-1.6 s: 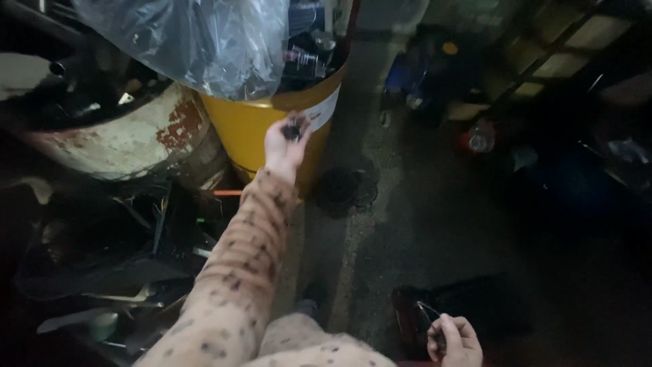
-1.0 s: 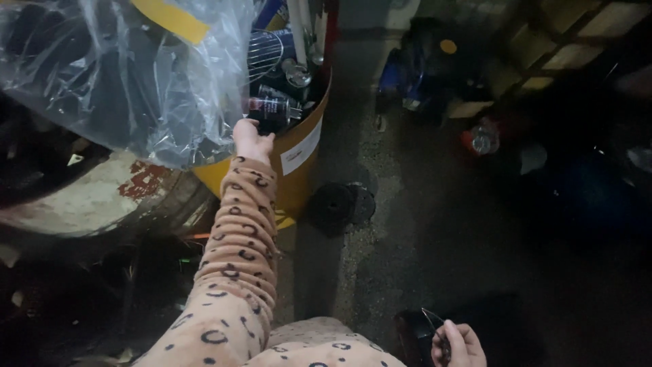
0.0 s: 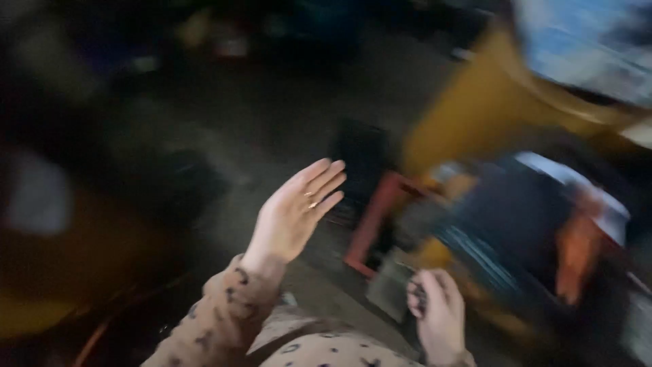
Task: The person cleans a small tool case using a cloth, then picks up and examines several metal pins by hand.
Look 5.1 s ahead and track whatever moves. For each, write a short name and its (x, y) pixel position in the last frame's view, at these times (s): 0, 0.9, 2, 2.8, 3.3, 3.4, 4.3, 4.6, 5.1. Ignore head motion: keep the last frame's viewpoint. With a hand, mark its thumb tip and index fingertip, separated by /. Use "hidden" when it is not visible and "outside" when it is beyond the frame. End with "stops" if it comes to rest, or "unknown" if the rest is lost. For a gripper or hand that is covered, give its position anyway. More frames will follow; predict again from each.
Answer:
small dark metal parts with wire ring: (420, 296) outside outside outside outside outside outside outside outside
left hand: (303, 188)/(326, 164) outside outside outside outside outside outside outside outside
right hand: (423, 273)/(420, 283) outside outside outside outside outside outside outside outside

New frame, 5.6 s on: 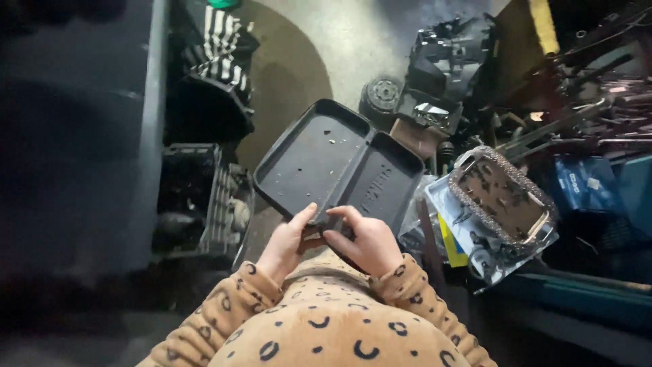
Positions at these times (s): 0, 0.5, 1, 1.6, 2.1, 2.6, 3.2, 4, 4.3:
blue and grey Dremel tool case: (338, 178) (330, 179) (333, 181) (340, 177) (341, 175) (338, 176) (343, 178) (358, 177) (357, 175)
small dark metal parts with wire ring: (341, 230) (408, 220) (409, 228) (411, 236) (422, 233) (425, 220) (435, 213) hidden hidden
left hand: (318, 208)/(322, 215) (317, 208)/(320, 222) (318, 211)/(315, 214) (317, 203)/(315, 210) (321, 204)/(324, 213) (323, 199)/(322, 206) (326, 206)/(324, 210) (342, 194)/(326, 207) (342, 189)/(329, 200)
right hand: (326, 236)/(330, 211) (387, 216)/(387, 203) (383, 203)/(380, 197) (410, 209)/(404, 221) (422, 206)/(419, 217) (425, 189)/(421, 198) (415, 203)/(420, 203) (435, 214)/(433, 213) (492, 226)/(486, 228)

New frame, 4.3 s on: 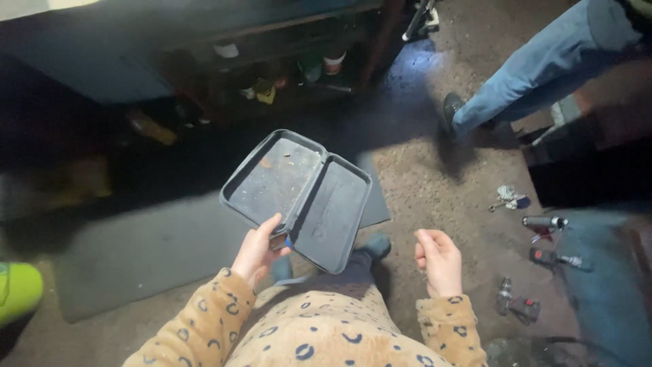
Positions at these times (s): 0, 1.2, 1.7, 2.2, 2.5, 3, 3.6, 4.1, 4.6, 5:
blue and grey Dremel tool case: (296, 199) (324, 171) (326, 225) (329, 284) (406, 242) (499, 198) (512, 150) (527, 135) (509, 154) (515, 159)
small dark metal parts with wire ring: hidden (519, 237) (501, 138) (488, 155) hidden hidden hidden hidden hidden hidden
left hand: (282, 211)/(276, 225) (295, 203)/(296, 209) unknown
right hand: (419, 232)/(416, 235) (515, 220)/(509, 219) (504, 128)/(498, 131) (481, 173)/(484, 169) (453, 280)/(437, 251) (501, 227)/(499, 208) (549, 131)/(535, 133) (570, 127)/(562, 129) (537, 145)/(533, 143) (530, 150)/(525, 149)

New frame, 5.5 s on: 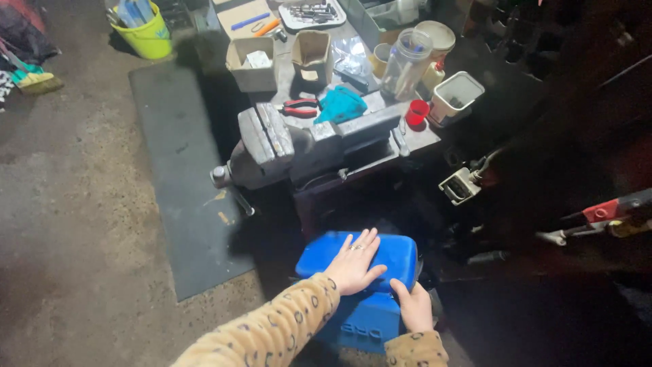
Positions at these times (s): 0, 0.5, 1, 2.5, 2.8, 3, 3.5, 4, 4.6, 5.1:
blue and grey Dremel tool case: (359, 285) (309, 273) (202, 262) (172, 166) (184, 159) (166, 168) (131, 173) (116, 181) (113, 191) (119, 180)
teal cloth: (341, 104) (341, 104) (341, 104) hidden (301, 130) (228, 103) (62, 124) (17, 108) (156, 145) (74, 164)
left hand: (385, 265)/(379, 237) (288, 278)/(294, 289) (140, 285)/(172, 289) (122, 150)/(128, 174) (137, 156)/(134, 176) (126, 173)/(118, 149) (85, 182)/(64, 137) (42, 171)/(35, 142) (46, 182)/(34, 173) (45, 172)/(46, 163)
right hand: (396, 280)/(397, 280) (293, 319)/(292, 296) (247, 326)/(241, 311) unknown

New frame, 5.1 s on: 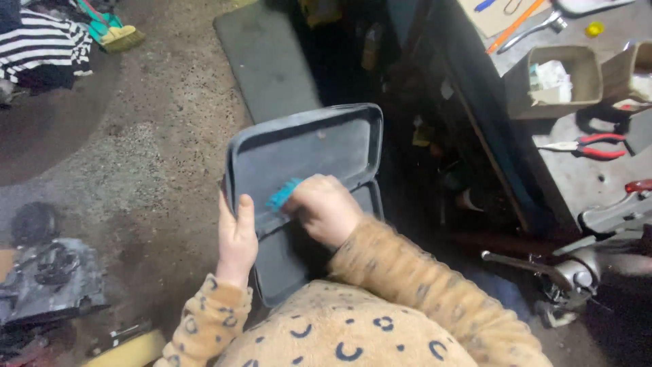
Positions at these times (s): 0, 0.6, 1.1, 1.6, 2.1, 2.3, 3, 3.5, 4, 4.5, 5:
blue and grey Dremel tool case: (304, 196) (302, 196) (325, 201) (306, 213) (320, 222) (321, 210) (318, 213) (328, 170) (297, 162) (318, 167) (308, 175)
teal cloth: (284, 194) (322, 156) (266, 155) (351, 135) (376, 170) (375, 169) (372, 165) (288, 201) (357, 146) (279, 131) (347, 91)
left hand: (243, 196)/(226, 177) (243, 182)/(222, 165) (259, 183)/(239, 151) (255, 201)/(233, 164) (264, 200)/(245, 165) (275, 201)/(267, 173) (263, 206)/(258, 180) (265, 188)/(264, 162) (231, 183)/(225, 165) (251, 180)/(246, 169) (256, 181)/(242, 162)
right hand: (295, 206)/(288, 213) (337, 176)/(334, 161) (269, 182)/(259, 186) (357, 146)/(347, 141) (381, 178)/(384, 178) (371, 158)/(364, 149) (377, 178)/(380, 174) (296, 214)/(289, 208) (372, 152)/(361, 146) (273, 158)/(256, 154) (329, 125)/(319, 103)

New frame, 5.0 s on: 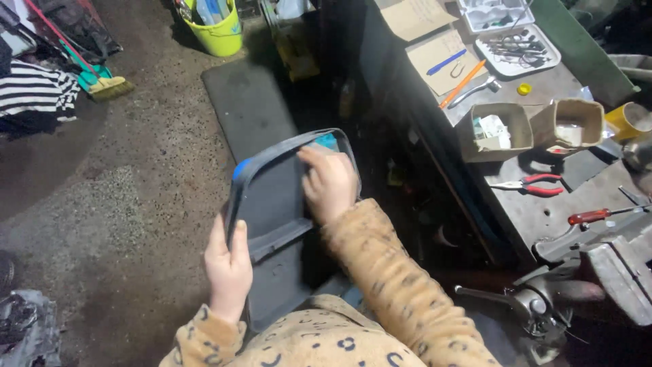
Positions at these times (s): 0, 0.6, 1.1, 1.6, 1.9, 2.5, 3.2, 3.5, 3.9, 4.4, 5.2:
blue and grey Dremel tool case: (290, 219) (288, 219) (266, 208) (270, 186) (283, 208) (270, 190) (258, 183) (259, 186) (269, 192) (254, 183) (287, 189)
teal cloth: (326, 143) (341, 151) (381, 147) (386, 184) (391, 175) (326, 180) (342, 196) (340, 196) (269, 229) (310, 217) (337, 181)
left hand: (240, 227)/(227, 208) (234, 220)/(231, 212) (200, 202)/(181, 199) (189, 209)/(173, 211) (238, 234)/(252, 234) (250, 228)/(242, 243) (245, 218)/(232, 234) (246, 222)/(233, 237) (241, 209)/(221, 228) (239, 208)/(209, 237) (259, 212)/(245, 231)
right hand: (310, 173)/(301, 153) (331, 173)/(325, 159) (390, 156)/(388, 137) (384, 179)/(379, 179) (401, 172)/(400, 163) (326, 196)/(321, 194) (348, 218)/(343, 212) (345, 198)/(350, 210) (271, 222)/(275, 228) (322, 231)/(325, 223) (328, 197)/(327, 198)

